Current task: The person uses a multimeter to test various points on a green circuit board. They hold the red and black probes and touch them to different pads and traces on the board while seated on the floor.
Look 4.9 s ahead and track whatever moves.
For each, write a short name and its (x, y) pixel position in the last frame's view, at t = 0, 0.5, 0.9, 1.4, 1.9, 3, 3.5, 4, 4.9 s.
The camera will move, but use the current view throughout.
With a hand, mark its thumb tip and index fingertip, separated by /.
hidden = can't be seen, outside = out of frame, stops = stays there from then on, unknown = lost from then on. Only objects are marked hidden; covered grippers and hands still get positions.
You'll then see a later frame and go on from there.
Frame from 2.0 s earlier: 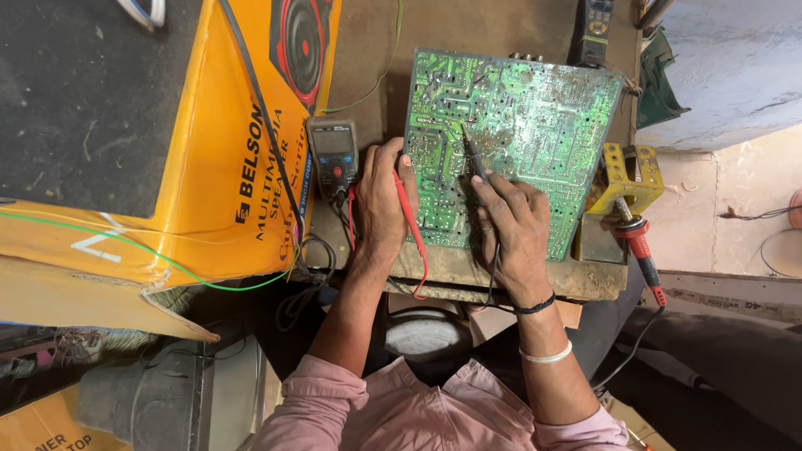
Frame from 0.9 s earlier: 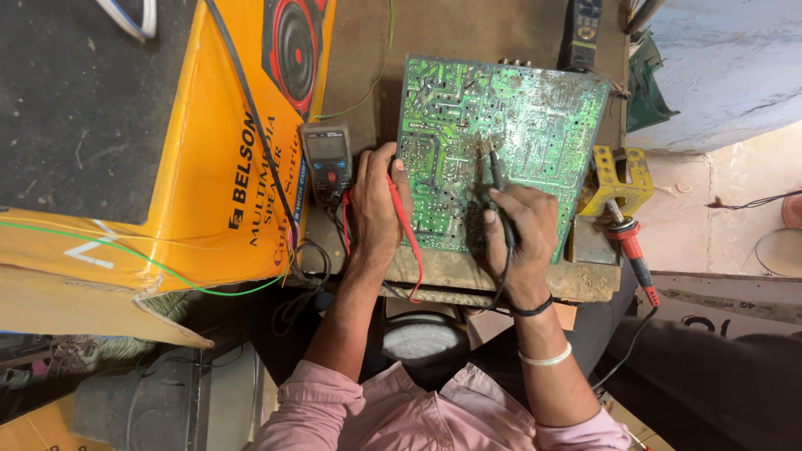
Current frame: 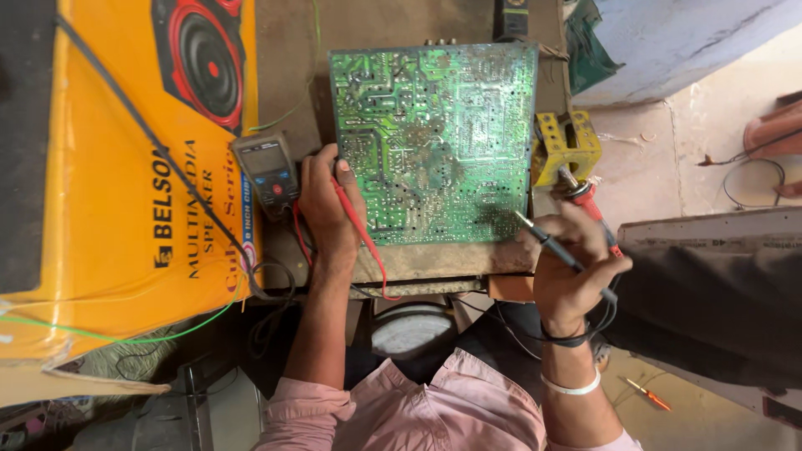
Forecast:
black multimeter probe: (563, 254) (520, 220) (493, 209) (490, 209) (492, 207) (492, 206) (495, 208) (496, 206) (490, 202)
right hand: (632, 261)/(564, 222) (493, 182)/(498, 174) (469, 179)/(481, 177) (467, 176)/(479, 177) (470, 175)/(481, 176) (473, 173)/(484, 176) (474, 173)/(484, 176) (475, 173)/(485, 174) (469, 173)/(478, 169)

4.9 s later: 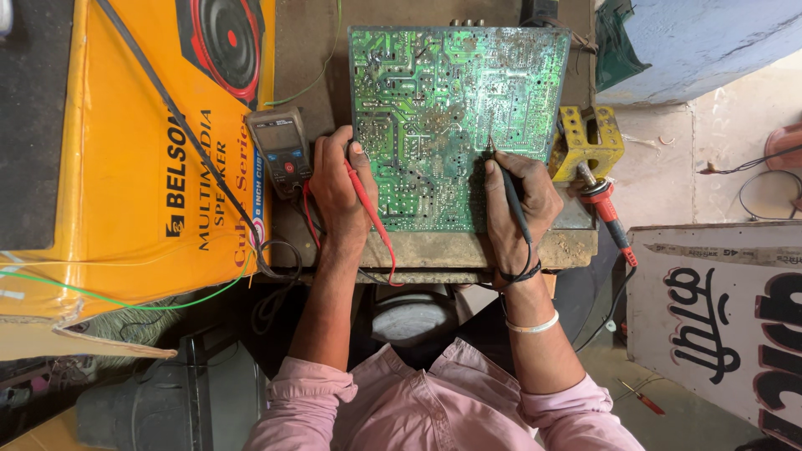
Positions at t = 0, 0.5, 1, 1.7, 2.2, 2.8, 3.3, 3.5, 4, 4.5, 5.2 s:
black multimeter probe: (511, 194) (508, 195) (508, 198) (479, 217) (482, 216) (483, 216) (482, 216) (482, 215) (483, 216) (485, 214) (507, 207)
right hand: (491, 164)/(501, 159) (483, 165)/(495, 159) (484, 167)/(495, 161) (447, 193)/(456, 189) (449, 192)/(459, 186) (450, 190)/(459, 186) (449, 191)/(459, 187) (450, 191)/(459, 185) (451, 191)/(460, 187) (455, 189)/(466, 187) (487, 173)/(498, 173)

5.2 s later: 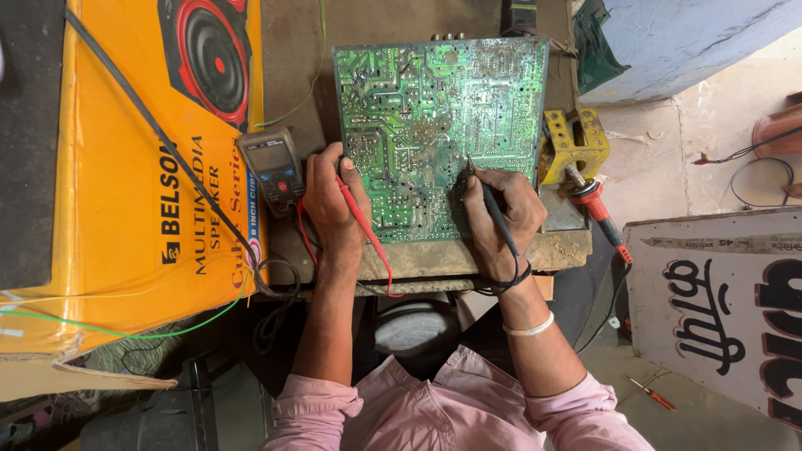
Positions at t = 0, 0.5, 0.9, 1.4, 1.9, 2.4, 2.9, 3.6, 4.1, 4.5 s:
black multimeter probe: (495, 210) (501, 209) (498, 212) (496, 212) (544, 246) (529, 288) (557, 284) (523, 301) (564, 294) (565, 277)
right hand: (473, 179)/(484, 178) (482, 173)/(492, 174) (475, 179)/(486, 177) (472, 178)/(483, 177) (520, 212)/(530, 196) (507, 258)/(515, 246) (529, 255)/(538, 241) (491, 280)/(495, 262) (538, 269)/(551, 251) (543, 253)/(557, 242)

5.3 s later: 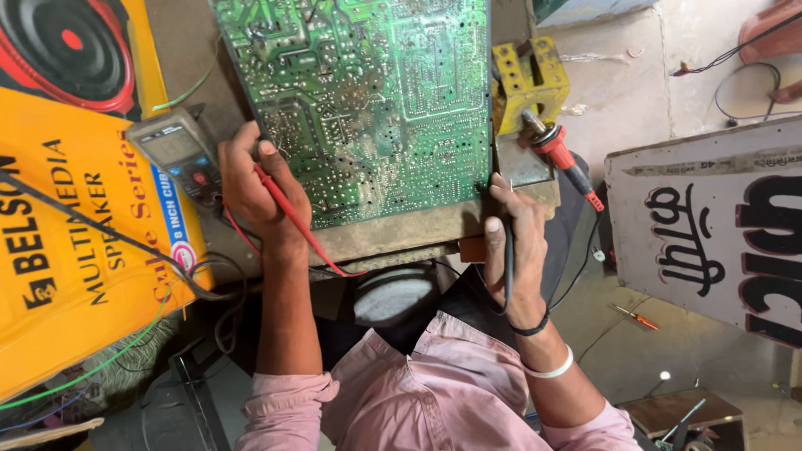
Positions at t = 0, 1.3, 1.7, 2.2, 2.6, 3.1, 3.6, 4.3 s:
black multimeter probe: (508, 251) (531, 193) (514, 211) (504, 220) (505, 284) (590, 194) (646, 277) hidden
red-handled soldering iron: (553, 147) (553, 147) (553, 147) (553, 147) (553, 147) (555, 143) (597, 220) hidden
green circuit board: (370, 100) (367, 107) (369, 114) (371, 115) (367, 117) (370, 111) stops
right hand: (494, 217)/(497, 188) (494, 168)/(544, 133) (484, 180)/(530, 147) (473, 191)/(515, 152) (507, 271)/(473, 208) (565, 155)/(597, 138) (603, 233)/(622, 215) (597, 242)/(614, 207)

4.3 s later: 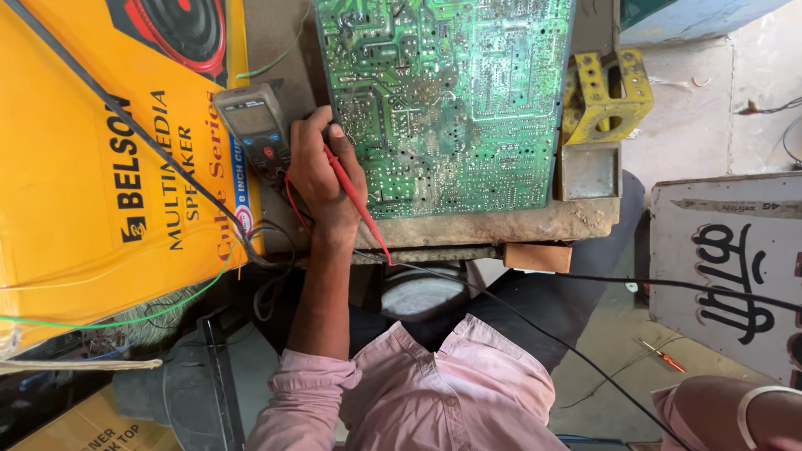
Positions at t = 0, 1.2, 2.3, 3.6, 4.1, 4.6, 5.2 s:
black multimeter probe: hidden (540, 221) (539, 230) (649, 269) (629, 236) (658, 298) (542, 238)
red-handled soldering iron: hidden (518, 136) (520, 137) (633, 202) (610, 174) (632, 169) (632, 169)
right hand: (671, 266)/(697, 234) (522, 164)/(522, 133) (534, 179)/(529, 132) (641, 230)/(660, 206) (613, 201)/(636, 179) (670, 238)/(649, 192) (520, 207)/(535, 194)

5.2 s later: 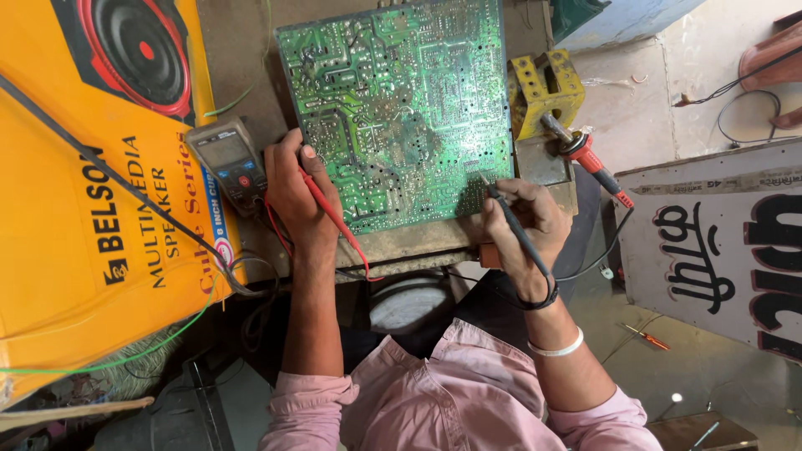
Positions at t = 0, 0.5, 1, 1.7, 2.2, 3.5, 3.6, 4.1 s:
black multimeter probe: (516, 227) (534, 218) (533, 215) (537, 236) (578, 225) (499, 257) stops
right hand: (491, 201)/(503, 187) (507, 183)/(505, 179) (504, 180)/(501, 174) (512, 191)/(511, 181) (550, 196)/(553, 182) (477, 224)/(483, 219) stops

